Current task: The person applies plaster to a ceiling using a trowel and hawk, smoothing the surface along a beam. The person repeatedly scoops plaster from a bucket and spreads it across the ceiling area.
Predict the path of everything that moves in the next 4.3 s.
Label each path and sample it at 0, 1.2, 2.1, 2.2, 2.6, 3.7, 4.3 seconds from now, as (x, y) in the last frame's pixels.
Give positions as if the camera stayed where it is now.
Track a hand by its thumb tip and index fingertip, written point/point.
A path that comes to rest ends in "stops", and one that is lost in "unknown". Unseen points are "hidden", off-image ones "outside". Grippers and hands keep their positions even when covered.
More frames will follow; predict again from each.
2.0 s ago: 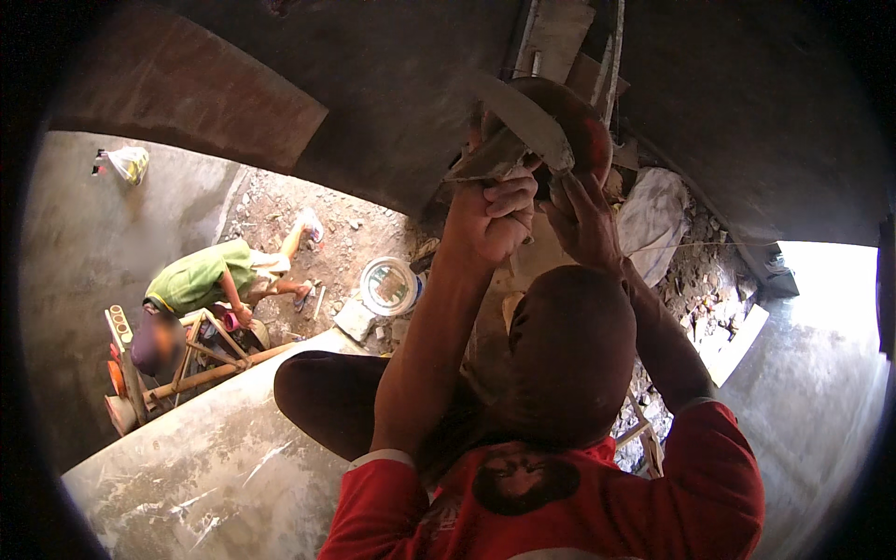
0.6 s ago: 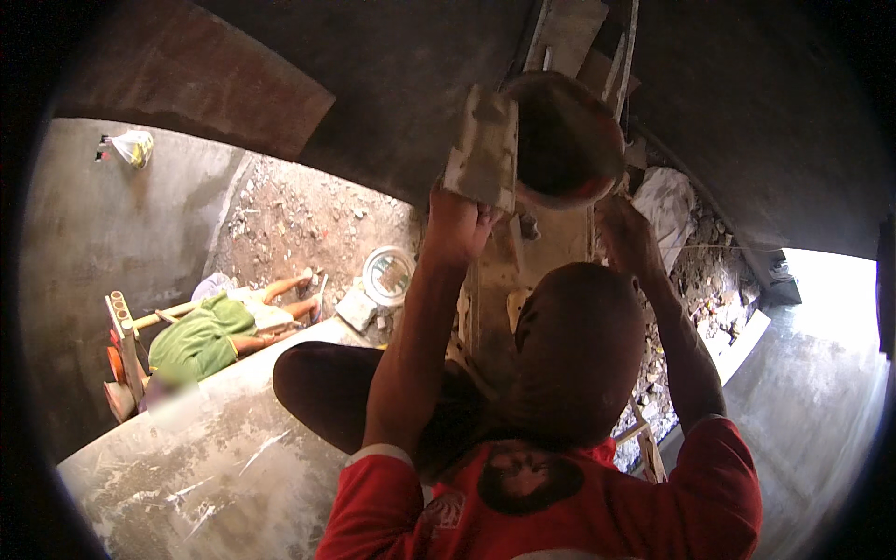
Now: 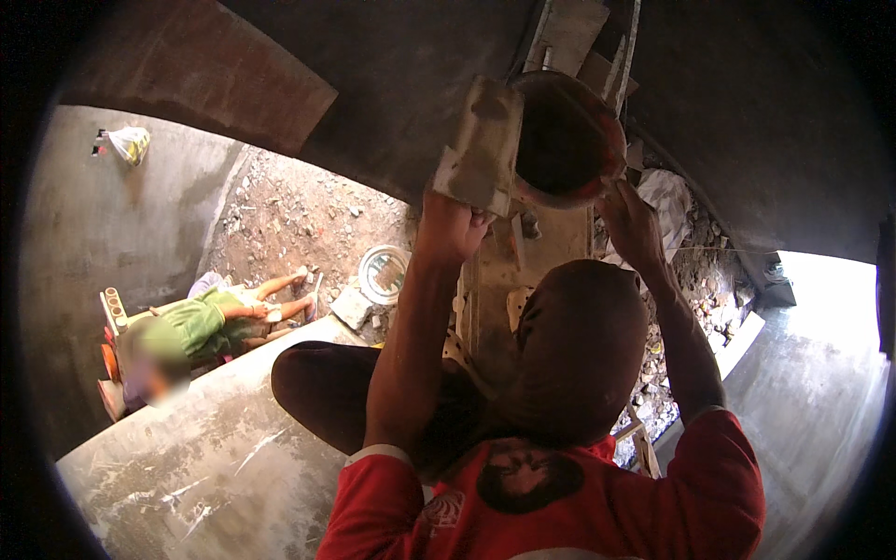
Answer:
rectangular wooden plastering float: (480, 146) (464, 157) (499, 156) (510, 148) (503, 160) (475, 149) (457, 155)
pointed steel trowel: (585, 143) (574, 190) (550, 176) (534, 190) (548, 176) (608, 113) (522, 135)
left hand: (462, 155)/(472, 142) (459, 162)/(476, 157) (486, 176)/(494, 178) (494, 184)/(502, 184) (503, 187)/(509, 185) (475, 157)/(468, 143) (486, 163)/(451, 142)
right hand: (600, 207)/(605, 185) (626, 241)/(634, 226) (614, 236)/(610, 219) (597, 240)/(593, 222) (595, 236)/(592, 222) (628, 207)/(611, 198) (586, 192)/(569, 216)

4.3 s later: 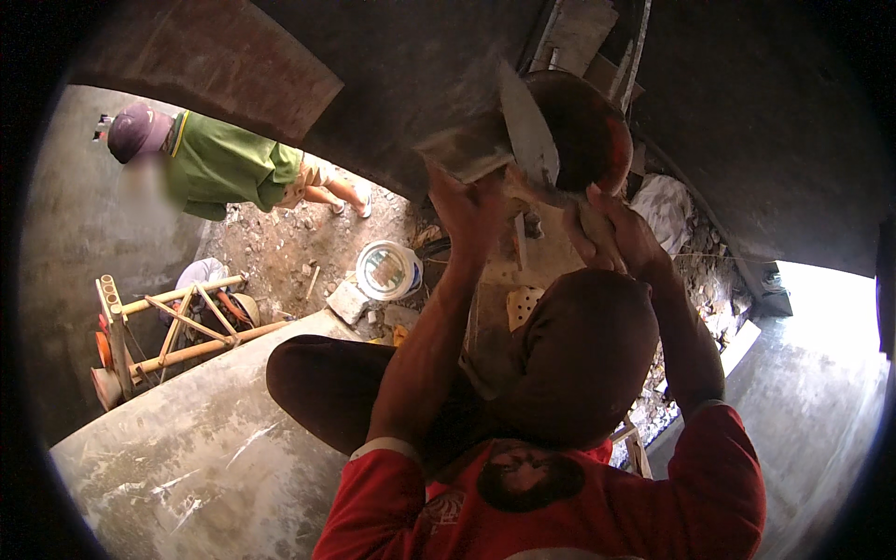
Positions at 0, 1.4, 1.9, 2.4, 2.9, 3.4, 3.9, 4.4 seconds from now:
rectangular wooden plastering float: (465, 150) (475, 144) (500, 159) (519, 167) (525, 174) (512, 182) (521, 178) (507, 167)
pointed steel trowel: (531, 133) (607, 142) (605, 139) (605, 138) (610, 139) (612, 188) (627, 168) (620, 162)
left hand: (494, 159)/(459, 136) (494, 167)/(446, 139) (510, 185)/(481, 158) (522, 181)/(498, 147) (511, 190)/(511, 166) (496, 190)/(501, 173) (499, 190)/(502, 176) (514, 178)/(497, 173)
right hand: (592, 194)/(574, 216) (625, 219)/(627, 202) (601, 201)/(608, 188) (612, 194)/(618, 177) (634, 199)/(641, 182) (670, 244)/(674, 222) (669, 216)/(677, 194) (654, 218)/(665, 201)

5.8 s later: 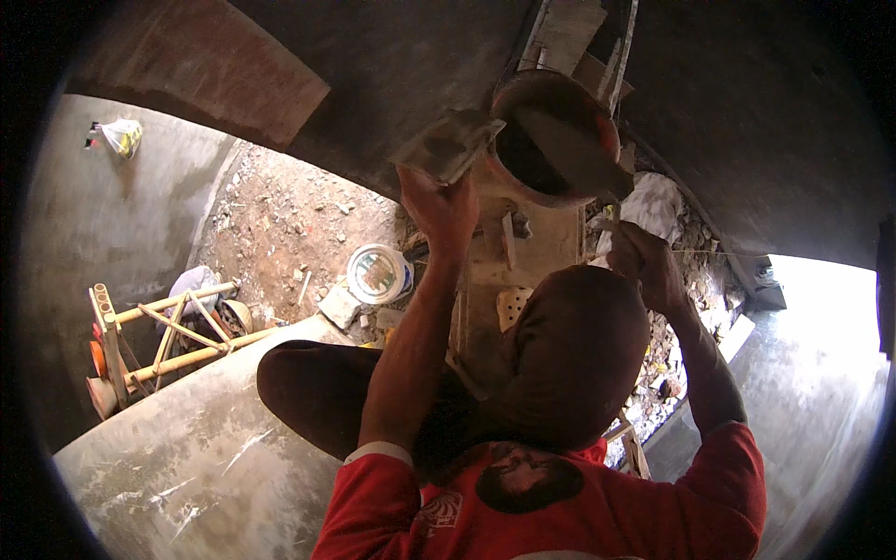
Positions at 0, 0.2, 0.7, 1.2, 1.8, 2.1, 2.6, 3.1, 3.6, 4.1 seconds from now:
rectangular wooden plastering float: (448, 146) (458, 147) (433, 146) (433, 155) (453, 155) (482, 172) (312, 95) hidden hidden hidden
pointed steel trowel: (577, 157) (532, 186) (647, 133) (536, 166) (577, 156) (572, 134) hidden hidden hidden hidden
left hand: (469, 156)/(426, 140) (474, 165)/(438, 148) (457, 160)/(411, 144) (467, 152)/(424, 141) (452, 146)/(418, 142) (477, 155)/(469, 146) (292, 100)/(312, 77) unknown
right hand: (611, 261)/(605, 239) (597, 255)/(593, 229) (645, 184)/(641, 167) (574, 244)/(576, 222) (604, 232)/(608, 218) (596, 206)/(595, 191) (558, 163)/(558, 158) (521, 123)/(516, 115) unknown

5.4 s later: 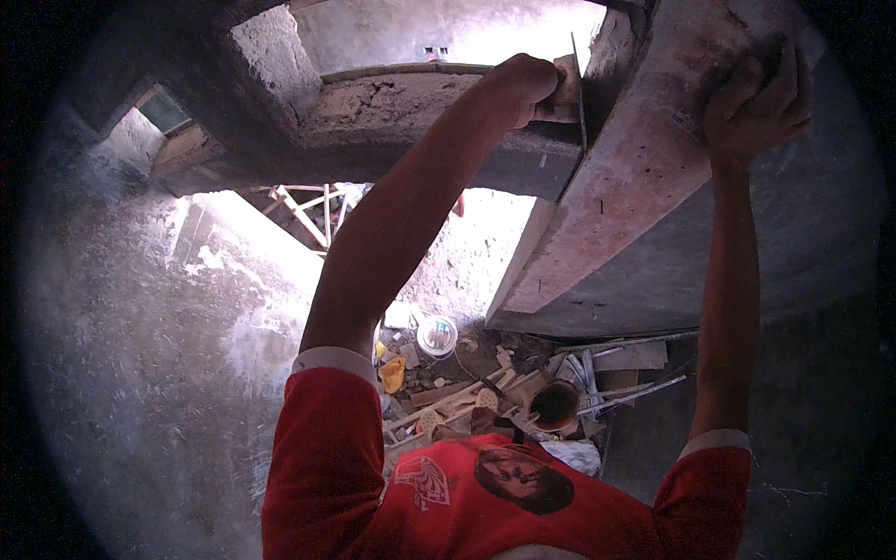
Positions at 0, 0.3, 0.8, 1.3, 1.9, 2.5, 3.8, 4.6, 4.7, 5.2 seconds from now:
rectangular wooden plastering float: (574, 91) (576, 91) (580, 76) (592, 35) (571, 82) (573, 92) (593, 35) (595, 16) (599, 21) (564, 63)
pointed steel trowel: (784, 35) (782, 31) (778, 24) (777, 24) (774, 19) (774, 25) (783, 22) (781, 18) (789, 26) (783, 28)
left hand: (562, 69)/(572, 82) (565, 71)/(574, 85) (567, 58)/(576, 68) (571, 31)/(576, 39) (563, 86)/(575, 84) (570, 86)/(574, 93) (565, 23)/(589, 28) (580, 21)/(605, 20) (593, 25)/(612, 21) (548, 55)/(578, 50)

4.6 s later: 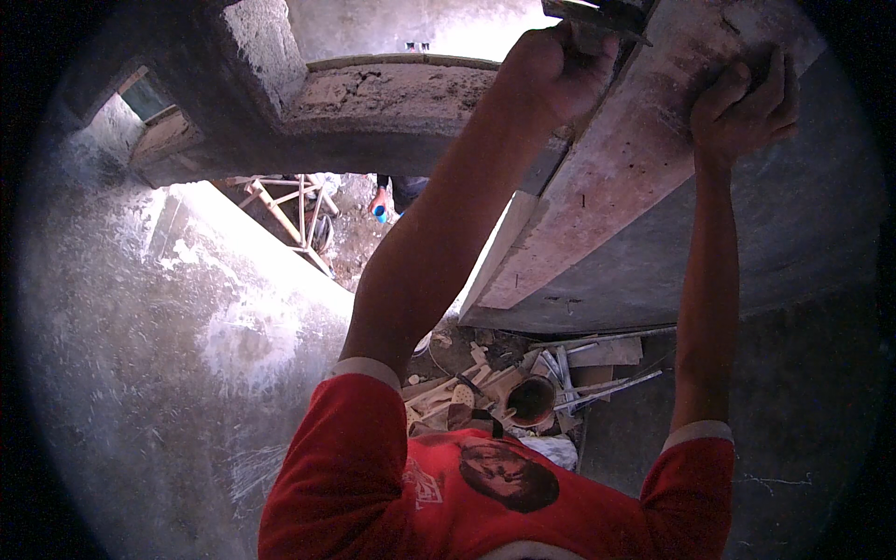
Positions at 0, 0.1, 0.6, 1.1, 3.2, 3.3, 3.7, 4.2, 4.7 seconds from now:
rectangular wooden plastering float: (591, 17) (596, 21) (558, 60) (572, 63) (507, 293) (509, 298) (509, 318) (517, 324) (528, 148)
pointed steel trowel: (777, 31) (784, 38) (777, 40) (775, 30) (797, 36) (797, 36) (792, 34) (778, 53) (775, 63)
left hand: (576, 21)/(600, 22) (590, 25)/(608, 22) (543, 51)/(573, 48) (559, 62)/(572, 47) (478, 297)/(511, 268) (476, 302)/(513, 275) (477, 320)/(510, 294) (480, 328)/(514, 307) (512, 183)/(523, 155)
right hand: (739, 65)/(769, 45) (742, 67)/(773, 47) (745, 71)/(777, 52) (744, 72)/(778, 52) (762, 76)/(800, 66) (764, 76)/(801, 66) (757, 68)/(798, 58) (747, 77)/(777, 60) (749, 70)/(784, 58)

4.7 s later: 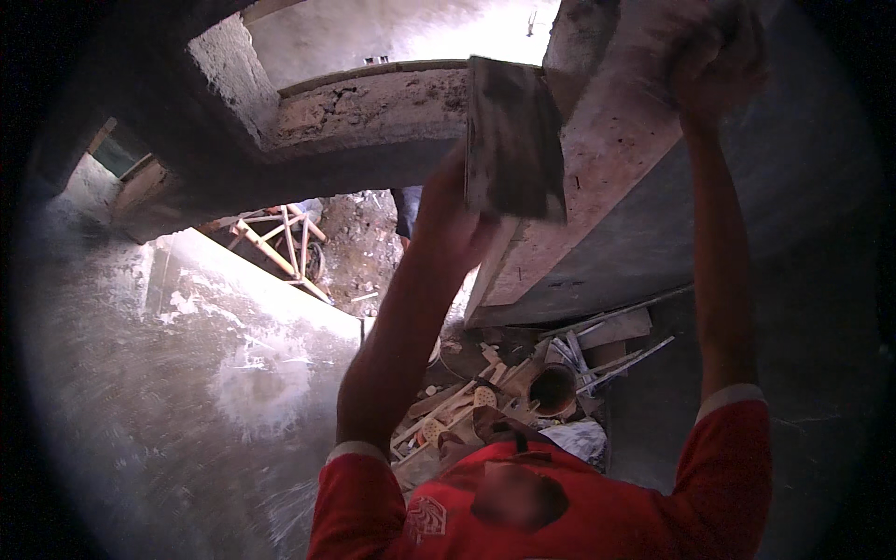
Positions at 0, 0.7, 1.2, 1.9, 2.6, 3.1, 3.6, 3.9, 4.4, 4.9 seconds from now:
rectangular wooden plastering float: (514, 140) (530, 64) (552, 75) (502, 109) (529, 81) (545, 89) (504, 98) (526, 83) (533, 80) (540, 81)
pointed steel trowel: (735, 17) hidden hidden (728, 32) (731, 33) (733, 38) (728, 33) (734, 34) (734, 35) (729, 42)
left hand: (504, 178)/(509, 149) (522, 51)/(507, 48) (546, 43)/(518, 43) (503, 114)/(493, 117) (513, 65)/(524, 77) (533, 82)/(541, 86) (489, 124)/(491, 93) (515, 90)/(510, 83) (523, 64)/(530, 73) (533, 58)/(540, 67)

